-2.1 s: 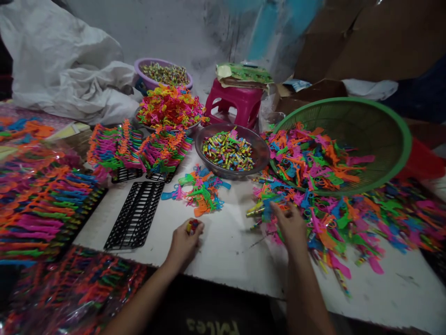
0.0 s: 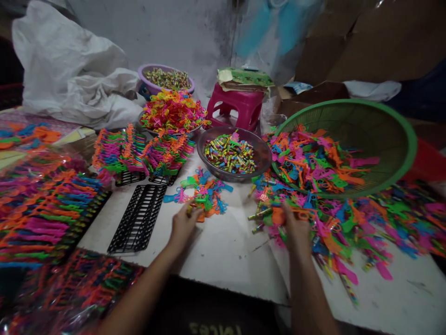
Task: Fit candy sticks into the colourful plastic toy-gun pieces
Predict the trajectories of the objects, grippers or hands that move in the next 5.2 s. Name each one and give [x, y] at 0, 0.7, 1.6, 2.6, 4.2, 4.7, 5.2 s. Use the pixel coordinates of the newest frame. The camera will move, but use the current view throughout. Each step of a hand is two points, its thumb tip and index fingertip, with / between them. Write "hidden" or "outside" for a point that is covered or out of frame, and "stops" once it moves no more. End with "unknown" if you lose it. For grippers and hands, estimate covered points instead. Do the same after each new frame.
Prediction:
orange and green toy gun: [201, 207] [218, 224] [225, 221] hidden hidden hidden hidden
bunch of candy sticks: [190, 211] [193, 220] [205, 233] hidden hidden hidden hidden
bunch of candy sticks: hidden hidden hidden hidden hidden [225, 155] [249, 153]
left hand: [203, 211]/[200, 205] [211, 220]/[204, 224] [216, 234]/[214, 232] unknown
right hand: [280, 207]/[284, 211] [222, 221]/[211, 231] [219, 229]/[216, 233] [236, 225]/[234, 213] unknown

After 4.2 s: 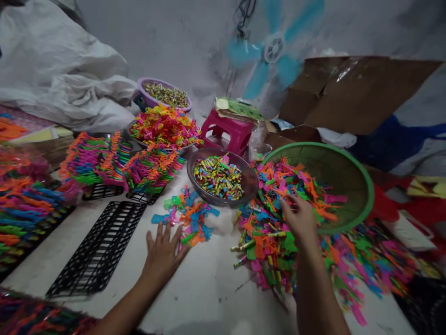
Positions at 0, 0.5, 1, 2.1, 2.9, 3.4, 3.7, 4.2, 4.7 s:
orange and blue toy gun: hidden hidden hidden [198, 236] [196, 292] [211, 268] [230, 246] [245, 262] [215, 298]
bunch of candy sticks: hidden [215, 176] [239, 179] [171, 257] [184, 275] [186, 272] [171, 266] [170, 295] [187, 311]
left hand: [184, 244]/[179, 225] [178, 239]/[179, 226] [175, 237]/[178, 230] [186, 255]/[186, 251] [196, 282]/[199, 278] [203, 272]/[206, 275] [189, 263]/[190, 264] [192, 297]/[194, 291] [204, 318]/[200, 304]

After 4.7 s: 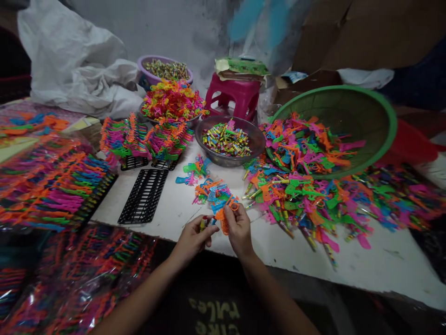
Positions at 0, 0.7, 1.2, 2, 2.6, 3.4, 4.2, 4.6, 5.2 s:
orange and blue toy gun: [224, 214] [274, 190] hidden hidden hidden hidden hidden hidden hidden
green toy gun: hidden hidden [207, 205] [216, 199] [216, 202] [215, 232] [210, 220] [211, 223] [206, 221]
pink toy gun piece: hidden hidden hidden [217, 192] [217, 192] [212, 236] [205, 211] [203, 214] [207, 210]
bunch of candy sticks: [206, 223] [191, 199] [186, 204] [193, 200] [195, 203] [211, 215] [186, 212] [182, 219] [188, 207]
left hand: [217, 225]/[215, 222] [201, 202]/[201, 200] [195, 203]/[188, 210] [203, 201]/[197, 211] [206, 203]/[205, 208] [216, 218]/[214, 224] [198, 210]/[201, 210] [197, 217]/[203, 215] [201, 207]/[203, 209]
right hand: [227, 207]/[228, 212] [270, 189]/[274, 189] [217, 202]/[213, 201] [232, 200]/[224, 189] [225, 197]/[223, 206] [219, 217]/[231, 228] [215, 223]/[223, 227] [215, 227]/[215, 219] [216, 220]/[220, 222]

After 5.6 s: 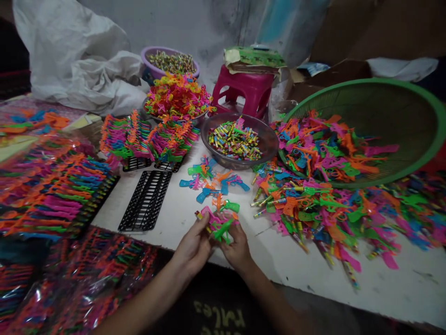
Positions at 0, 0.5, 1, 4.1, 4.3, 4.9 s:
green toy gun: [222, 230] [238, 205] [227, 214] hidden hidden hidden
pink toy gun piece: [215, 220] [243, 216] [237, 223] hidden hidden hidden
bunch of candy sticks: [199, 216] [209, 224] [220, 234] hidden hidden hidden
left hand: [209, 212]/[215, 211] [218, 224]/[222, 225] [226, 238]/[229, 236] unknown
right hand: [215, 235]/[215, 218] [236, 215]/[237, 222] [230, 226]/[230, 231] unknown

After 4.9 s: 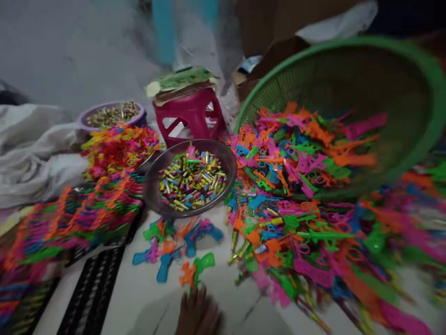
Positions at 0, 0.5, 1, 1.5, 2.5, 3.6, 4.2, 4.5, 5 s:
green and orange toy gun: [197, 268] [197, 268] [193, 278] [182, 290] hidden hidden hidden hidden hidden
bunch of candy sticks: hidden hidden hidden hidden hidden [157, 201] outside [160, 329] outside

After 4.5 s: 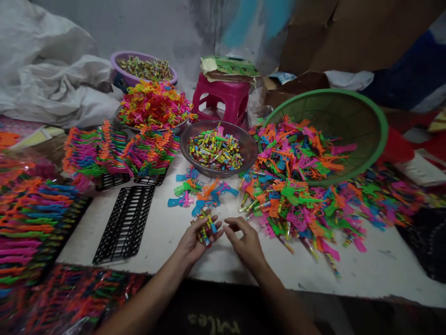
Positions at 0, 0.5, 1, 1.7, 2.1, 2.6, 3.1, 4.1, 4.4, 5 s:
blue toy gun with orange top: [205, 202] [205, 202] [205, 202] [205, 202] [205, 202] [205, 202] [205, 202] [217, 226] [223, 224] [216, 241]
bunch of candy sticks: [206, 228] [206, 229] [209, 232] [201, 235] [201, 231] [202, 235] [188, 220] [198, 238] [189, 228] [191, 225]
left hand: [208, 218]/[209, 210] [207, 219]/[210, 208] [210, 219]/[210, 210] [210, 226]/[214, 217] [208, 218]/[208, 214] [208, 227]/[209, 226] [201, 220]/[198, 217] [209, 238]/[207, 226] [206, 228]/[207, 222] [209, 225]/[206, 225]
right hand: [227, 226]/[223, 220] [210, 230]/[209, 231] [232, 223]/[233, 226] [219, 210]/[217, 214] [212, 231]/[206, 226] [213, 237]/[207, 233] [214, 195]/[222, 185] [225, 218]/[224, 216] [223, 229]/[220, 222] [226, 219]/[224, 214]

